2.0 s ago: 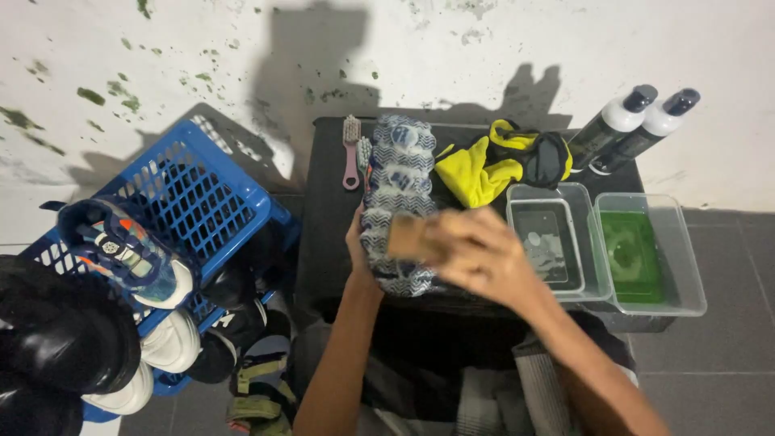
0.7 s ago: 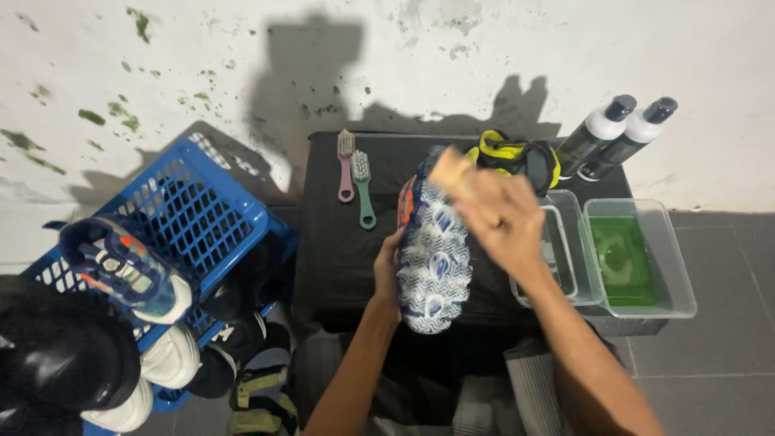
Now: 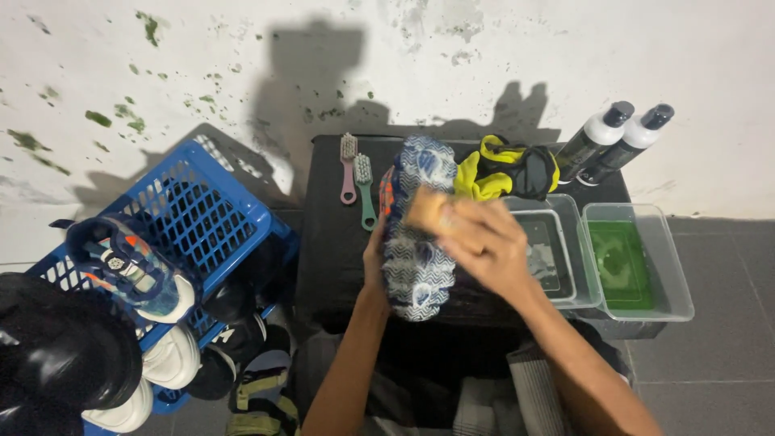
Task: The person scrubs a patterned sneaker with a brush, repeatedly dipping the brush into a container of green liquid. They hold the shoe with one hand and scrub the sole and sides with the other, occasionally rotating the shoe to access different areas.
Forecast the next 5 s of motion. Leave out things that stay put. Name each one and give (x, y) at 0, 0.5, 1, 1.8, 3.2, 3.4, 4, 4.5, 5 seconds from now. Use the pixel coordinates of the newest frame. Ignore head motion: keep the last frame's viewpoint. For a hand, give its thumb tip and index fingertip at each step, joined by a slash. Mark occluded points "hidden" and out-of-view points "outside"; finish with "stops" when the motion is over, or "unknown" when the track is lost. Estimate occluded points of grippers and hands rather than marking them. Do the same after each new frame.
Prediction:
blue and orange patterned sneaker: (419, 229) (426, 225) (425, 227) (432, 240) (444, 248) (441, 244) (442, 247) (441, 243) (449, 241)
wooden scrubbing brush: (443, 219) (419, 271) (444, 221) (464, 198) (473, 196) (466, 206) (467, 207) (454, 221) (461, 217)
left hand: (385, 213)/(418, 205) (392, 216)/(423, 212) (399, 217)/(414, 206) (418, 228)/(421, 195) (421, 222)/(451, 226) (413, 225)/(440, 228) (418, 223)/(442, 225) (411, 219)/(442, 225) (419, 217)/(446, 226)
right hand: (441, 236)/(447, 226) (413, 282)/(410, 270) (440, 246)/(445, 231) (458, 218)/(468, 195) (466, 208)/(480, 184) (457, 220)/(466, 202) (458, 222)/(464, 205) (444, 234)/(444, 216) (451, 231)/(452, 213)

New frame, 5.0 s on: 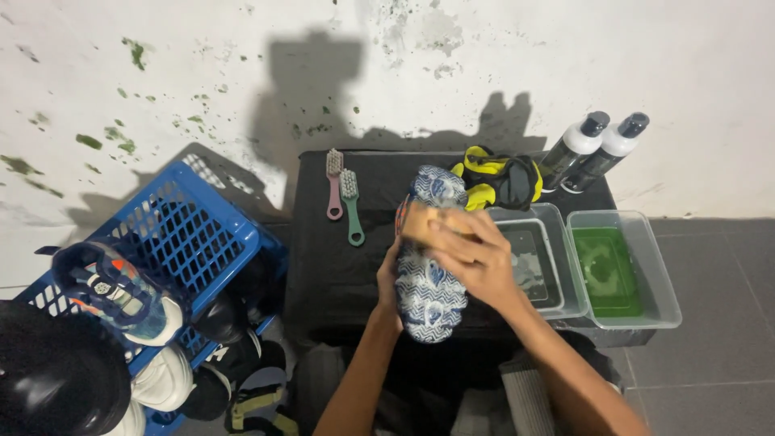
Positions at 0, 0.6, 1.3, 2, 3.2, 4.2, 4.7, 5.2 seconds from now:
blue and orange patterned sneaker: (432, 254) (428, 258) (418, 251) (402, 241) (393, 236) (395, 236) (402, 240) (383, 236)
wooden scrubbing brush: (441, 231) (451, 222) (461, 215) (455, 223) (438, 237) stops
left hand: (402, 231)/(429, 240) (399, 234)/(428, 234) (393, 227)/(421, 227) (383, 224)/(410, 220) (376, 223)/(398, 213) (374, 224)/(397, 214) (375, 223)/(402, 216) (353, 226)/(376, 216)
right hand: (431, 246)/(431, 228) (442, 231)/(441, 216) (451, 226)/(455, 212) (444, 233)/(445, 217) (430, 255)/(434, 241) stops

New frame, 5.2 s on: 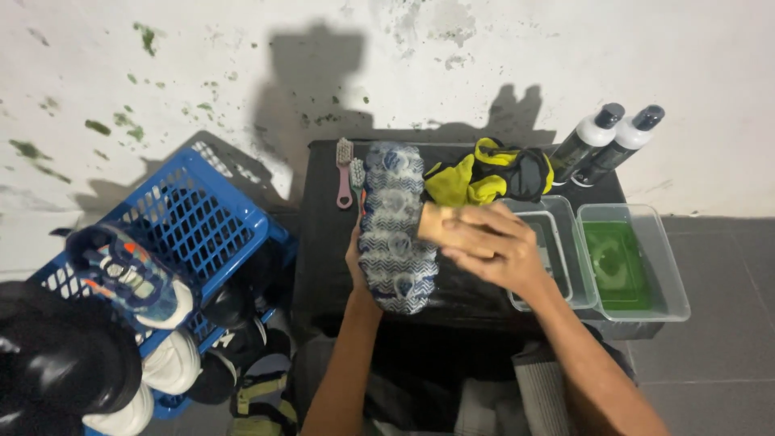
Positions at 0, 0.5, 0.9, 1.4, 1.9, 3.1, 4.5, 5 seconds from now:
blue and orange patterned sneaker: (396, 226) (399, 229) (388, 227) (380, 224) (364, 230) (385, 226) (404, 225) (391, 220)
wooden scrubbing brush: (457, 230) (452, 247) (459, 265) (456, 259) (428, 262) (403, 297) (430, 274) (441, 275)
left hand: (366, 216)/(390, 207) (371, 217)/(391, 205) (368, 219)/(387, 207) (366, 217)/(383, 205) (350, 221)/(363, 209) (364, 225)/(373, 213) (383, 212)/(399, 201) (393, 212)/(410, 199)
right hand: (445, 248)/(448, 231) (441, 269)/(442, 250) (446, 288)/(448, 269) (443, 275)/(448, 256) (414, 292)/(422, 264) (394, 304)/(395, 280) (421, 294)/(422, 272) (429, 297)/(432, 272)

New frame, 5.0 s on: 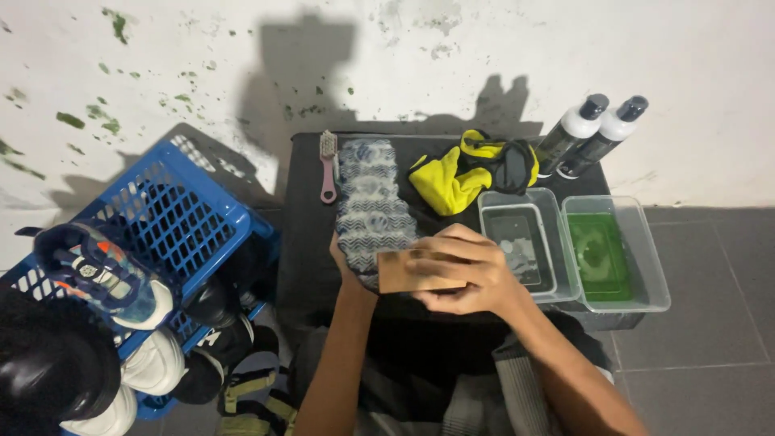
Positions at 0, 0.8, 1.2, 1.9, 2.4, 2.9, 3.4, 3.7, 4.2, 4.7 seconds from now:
blue and orange patterned sneaker: (373, 214) (365, 212) (367, 212) (362, 213) (378, 216) (388, 222) (401, 222) (401, 226) (395, 226) (395, 230)
wooden scrubbing brush: (420, 271) (387, 316) (377, 316) (435, 235) (536, 176) (606, 249) (596, 251) (602, 249) (627, 244) (641, 250)
left hand: (374, 207)/(392, 193) (336, 219)/(351, 207) (330, 224)/(346, 212) (331, 229)/(347, 217) (343, 225)/(360, 214) (365, 209)/(388, 197) (364, 213)/(387, 200) (367, 217)/(390, 200) (360, 218)/(388, 205) (369, 225)/(401, 211)
right hand: (408, 294)/(411, 269) (402, 334)/(388, 318) (393, 340)/(375, 320) (439, 243)/(434, 226) (534, 182)/(552, 161) (587, 248)/(621, 249) (577, 246)/(612, 259) (583, 248)/(614, 252) (622, 234)/(639, 237) (637, 238)/(644, 237)

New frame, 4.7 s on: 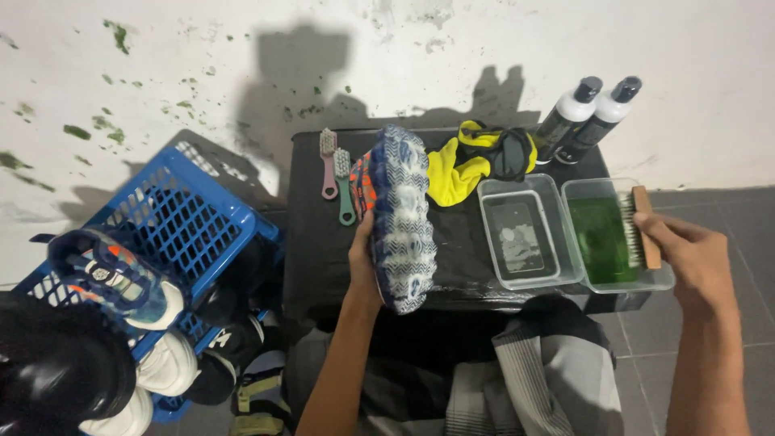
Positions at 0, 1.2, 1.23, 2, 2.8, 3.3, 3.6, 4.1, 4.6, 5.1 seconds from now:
wooden scrubbing brush: (642, 228) (640, 235) (640, 235) (528, 182) (442, 155) (426, 193) (432, 192) (433, 197) (437, 177) (448, 148)
left hand: (372, 213)/(403, 200) (374, 208)/(400, 194) (375, 209)/(399, 193) (409, 204)/(400, 186) (412, 205)/(399, 189) (406, 200)/(378, 188) (400, 209)/(372, 196) (398, 210)/(377, 195) (402, 214)/(389, 195) (411, 218)/(401, 204)
right hand: (636, 215)/(645, 215) (642, 236)/(634, 240) (641, 238)/(636, 240) (530, 181)/(527, 165) (440, 178)/(430, 163) (425, 218)/(413, 198) (439, 207)/(433, 188) (435, 219)/(427, 190) (432, 197)/(430, 173) (439, 168)/(444, 145)

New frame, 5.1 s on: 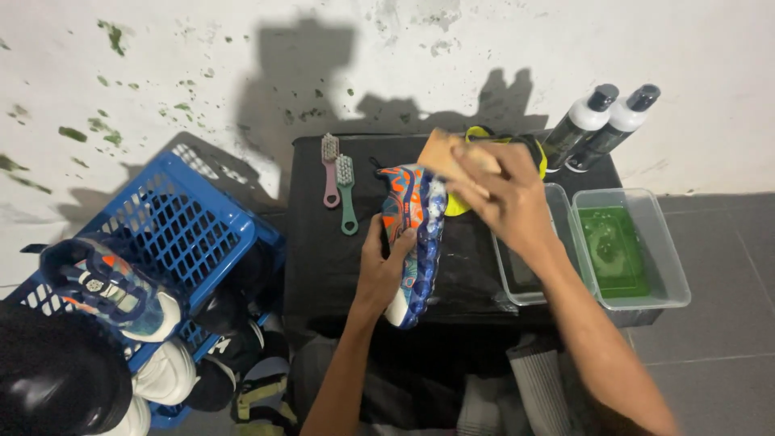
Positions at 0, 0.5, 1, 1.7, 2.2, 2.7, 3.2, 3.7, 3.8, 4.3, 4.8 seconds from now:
blue and orange patterned sneaker: (414, 240) (415, 238) (420, 240) (420, 241) (420, 246) (405, 235) (385, 229) (378, 231) (380, 230) (392, 235) (389, 235)
wooden scrubbing brush: (457, 162) (440, 195) (454, 188) (463, 188) (467, 179) (443, 207) (423, 255) (416, 254) (418, 258) (429, 232) (434, 222)
left hand: (417, 233)/(406, 217) (413, 234)/(407, 221) (420, 232)/(410, 218) (425, 238)/(411, 220) (421, 246)/(403, 223) (407, 229)/(394, 212) (383, 218)/(373, 206) (376, 220)/(365, 211) (376, 220)/(368, 212) (391, 223)/(376, 211) (388, 219)/(377, 212)
right hand: (447, 183)/(453, 159) (438, 215)/(438, 196) (444, 207)/(453, 191) (460, 205)/(459, 185) (460, 196)/(465, 177) (438, 224)/(437, 204) (419, 273)/(414, 254) (405, 274)/(403, 252) (410, 279)/(410, 255) (422, 250)/(414, 229) (427, 237)/(422, 220)

